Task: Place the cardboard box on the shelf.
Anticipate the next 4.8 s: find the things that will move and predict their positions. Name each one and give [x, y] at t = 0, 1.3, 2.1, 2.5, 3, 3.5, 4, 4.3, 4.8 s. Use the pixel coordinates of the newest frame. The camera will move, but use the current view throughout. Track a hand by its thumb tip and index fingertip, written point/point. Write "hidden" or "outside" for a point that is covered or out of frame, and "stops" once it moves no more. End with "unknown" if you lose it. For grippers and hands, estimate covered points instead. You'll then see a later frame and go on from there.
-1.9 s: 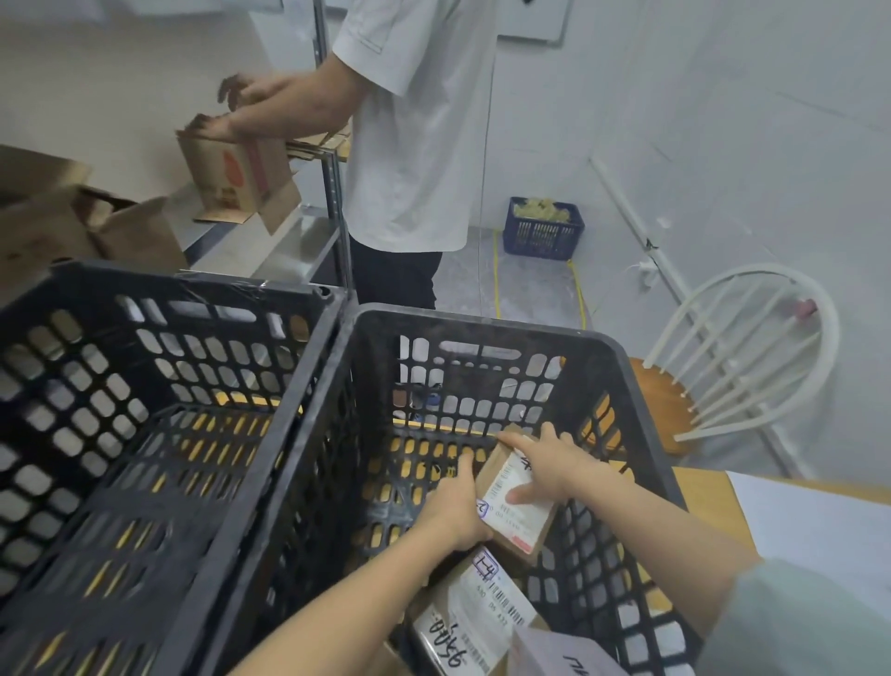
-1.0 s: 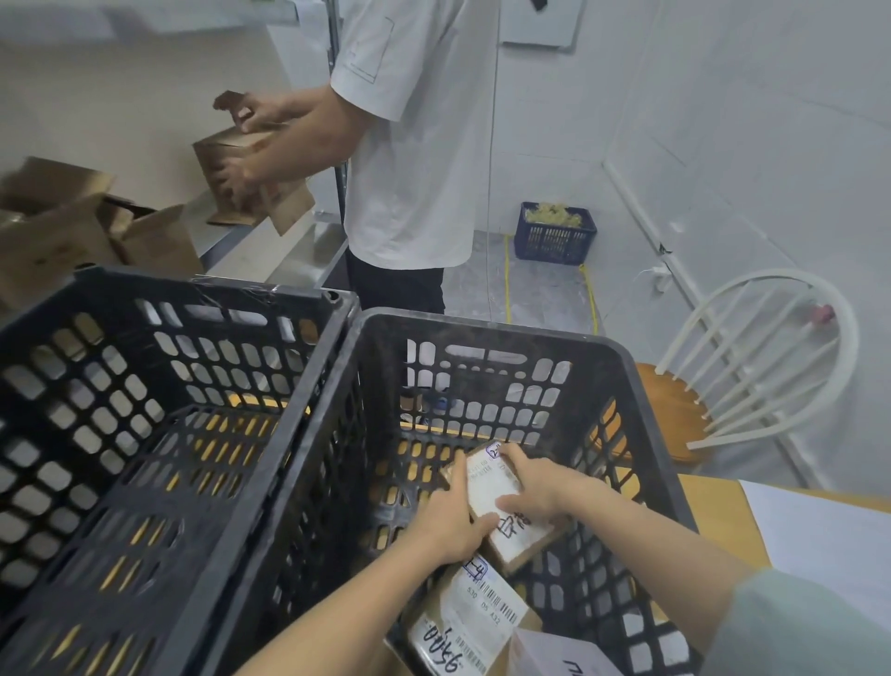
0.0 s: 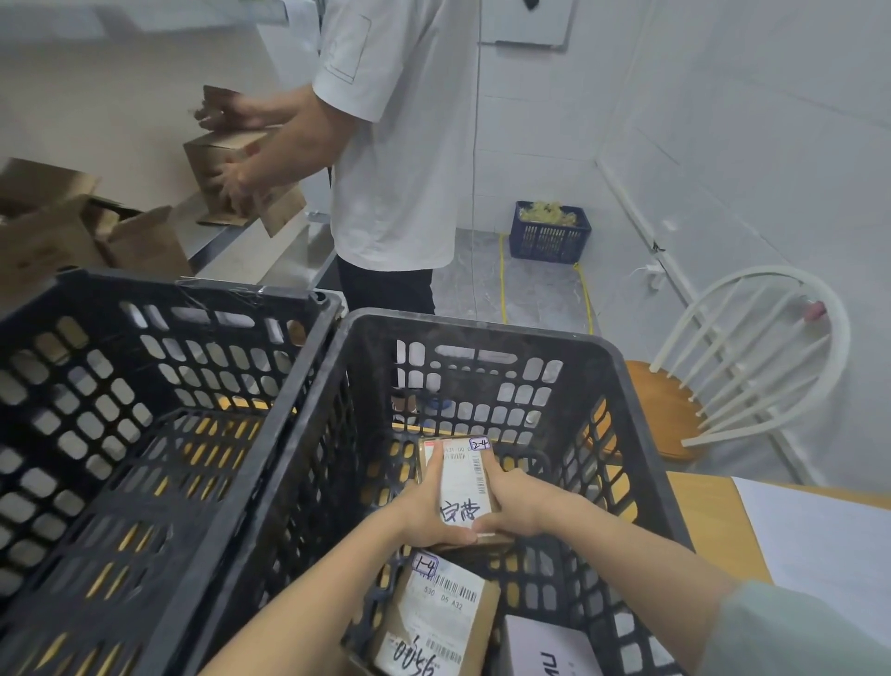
small cardboard box labeled 2-4 with handwritten characters: [462, 489] [435, 322] outside hidden hidden hidden hidden hidden hidden
left hand: [483, 542]/[441, 433] [457, 393]/[400, 213] unknown
right hand: [472, 522]/[479, 443] [526, 315]/[522, 276] [182, 410]/[190, 275] unknown

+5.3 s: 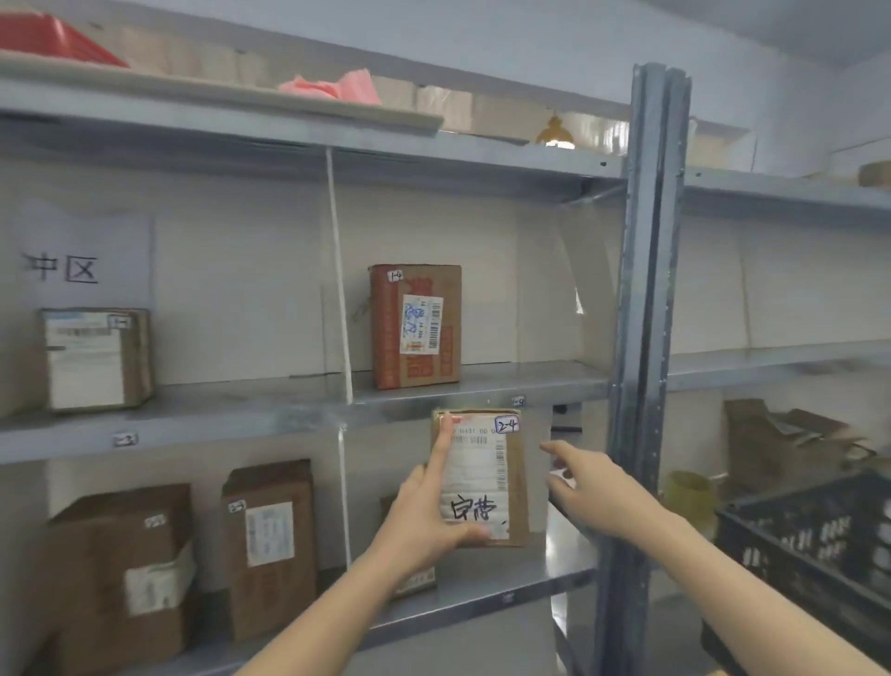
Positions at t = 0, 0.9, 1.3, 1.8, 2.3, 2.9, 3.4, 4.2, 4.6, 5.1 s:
small cardboard box labeled 2-4 with handwritten characters: [480, 478] [548, 476] [528, 487] [519, 501] [511, 521] [525, 523] [525, 523] hidden hidden hidden
left hand: [499, 531]/[448, 409] [563, 516]/[517, 434] [540, 527]/[506, 454] [527, 538]/[503, 480] [517, 560]/[496, 500] [508, 509]/[481, 476] [611, 452]/[607, 432] outside outside outside
right hand: [542, 471]/[537, 436] [591, 480]/[577, 460] [564, 508]/[553, 490] [543, 531]/[537, 514] [532, 546]/[528, 528] [563, 521]/[550, 503] [681, 461]/[666, 430] outside outside outside

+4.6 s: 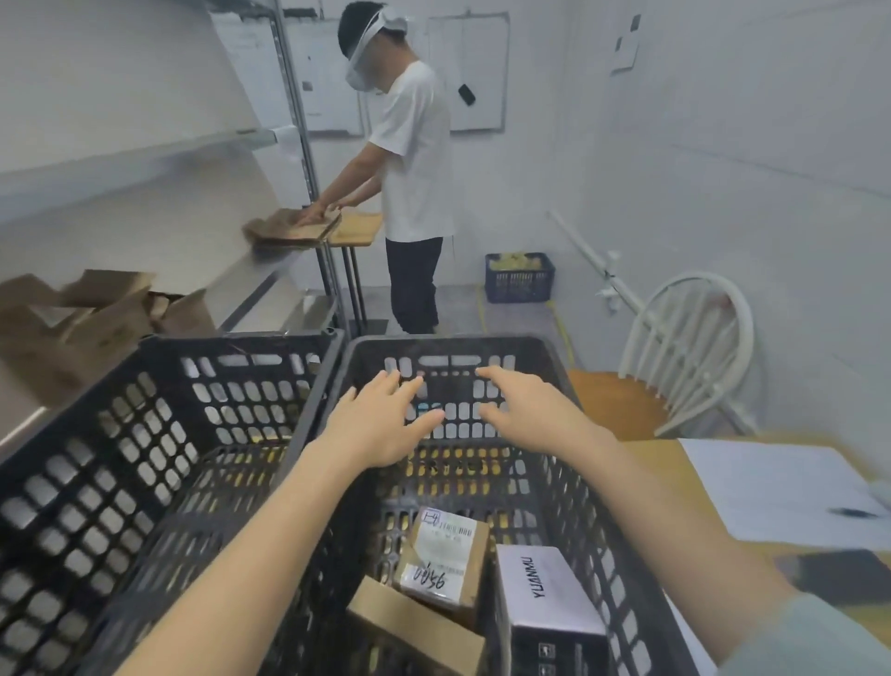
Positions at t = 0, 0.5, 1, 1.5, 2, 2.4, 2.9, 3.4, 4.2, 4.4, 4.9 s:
small cardboard box labeled 1-4 and 9500: [444, 559] [444, 559] [444, 559] [457, 526] [455, 449] [452, 438] stops
left hand: [442, 408]/[420, 370] [445, 452]/[441, 419] [440, 521]/[447, 474] [440, 517]/[444, 455] [448, 447]/[432, 403] [455, 467]/[427, 395] [452, 470]/[429, 406] [450, 469]/[422, 402] [452, 469]/[427, 401] [450, 472]/[424, 409] [462, 470]/[422, 399]
right hand: [480, 399]/[476, 363] [469, 455]/[468, 424] [467, 516]/[468, 482] [465, 508]/[463, 468] [468, 446]/[477, 400] [464, 442]/[473, 393] [464, 445]/[474, 401] [465, 444]/[474, 398] [467, 446]/[477, 396] [466, 450]/[483, 399] [462, 453]/[475, 398]

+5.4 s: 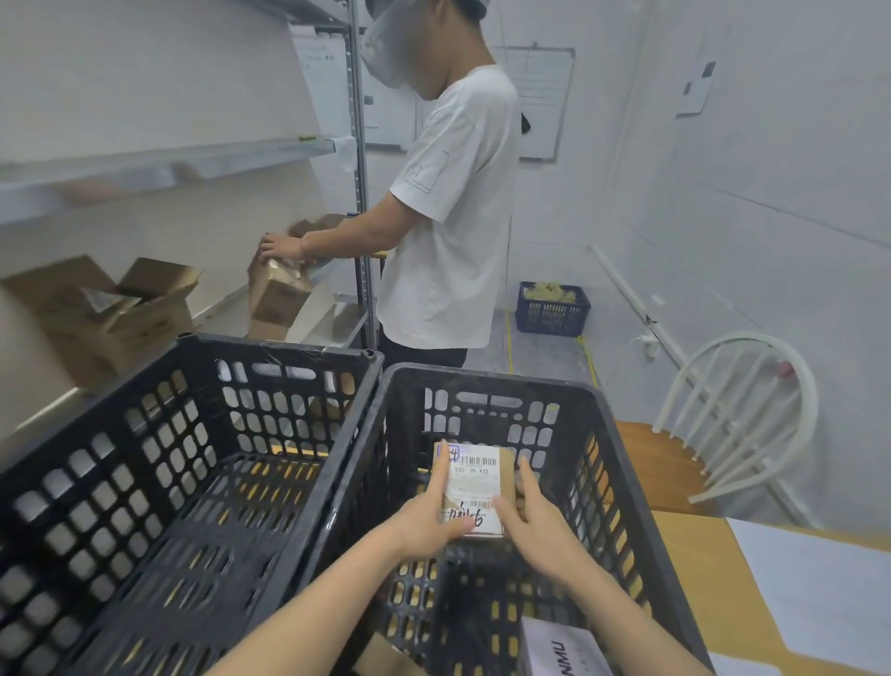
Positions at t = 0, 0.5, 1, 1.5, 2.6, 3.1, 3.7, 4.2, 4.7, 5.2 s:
small cardboard box labeled 1-4 and 9500: [475, 491] [468, 476] [406, 413] outside hidden hidden hidden hidden hidden hidden
left hand: [472, 520]/[439, 437] [460, 505]/[428, 409] [409, 452]/[335, 333] outside unknown
right hand: [493, 492]/[521, 444] [526, 490]/[523, 437] [497, 420]/[493, 374] [128, 570]/[174, 416] unknown

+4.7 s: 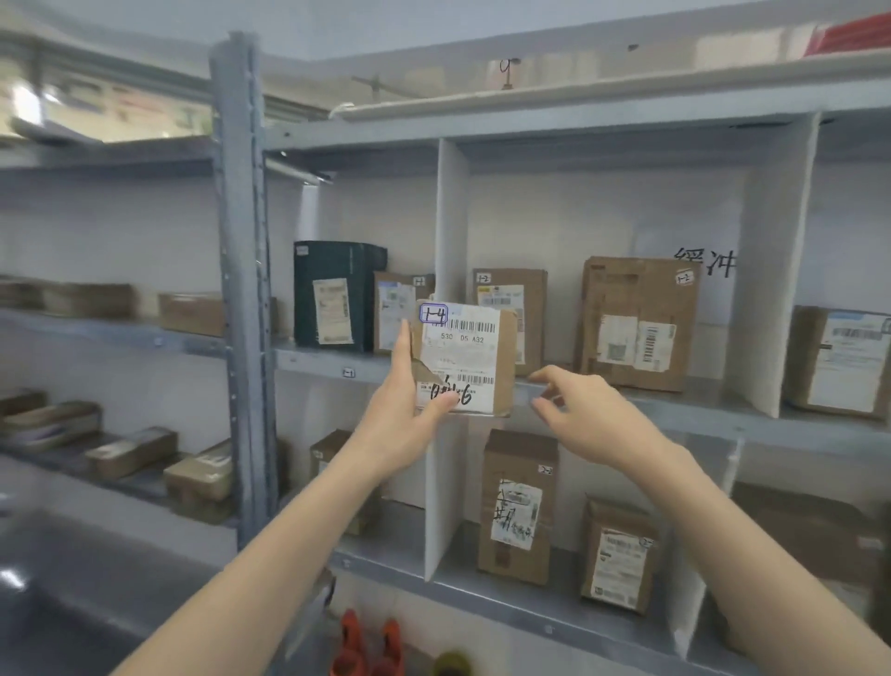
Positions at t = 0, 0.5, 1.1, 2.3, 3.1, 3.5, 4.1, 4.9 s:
small cardboard box labeled 1-4 and 9500: [464, 358] [289, 349] [311, 348] [438, 386] outside outside outside outside
left hand: [455, 391]/[405, 314] [300, 379]/[265, 318] [319, 372]/[287, 327] [438, 414]/[417, 342] outside outside outside outside
right hand: [532, 394]/[527, 372] [368, 373]/[379, 345] [377, 369]/[390, 340] [459, 412]/[486, 369] outside outside outside outside

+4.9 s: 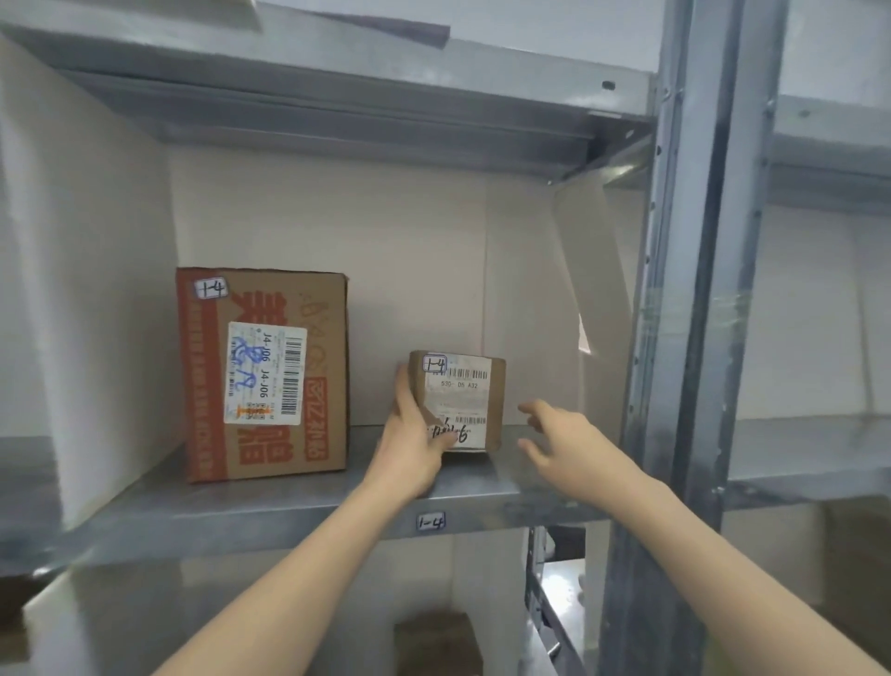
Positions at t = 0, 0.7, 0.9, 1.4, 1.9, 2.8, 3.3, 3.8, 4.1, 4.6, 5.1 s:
small cardboard box labeled 1-4 and 9500: [457, 401] [473, 418] [473, 418] hidden hidden hidden hidden hidden hidden hidden hidden
left hand: [451, 434]/[398, 361] [433, 431]/[400, 380] [484, 419]/[466, 380] outside unknown
right hand: [518, 437]/[518, 402] [525, 461]/[519, 418] [549, 484]/[537, 431] unknown

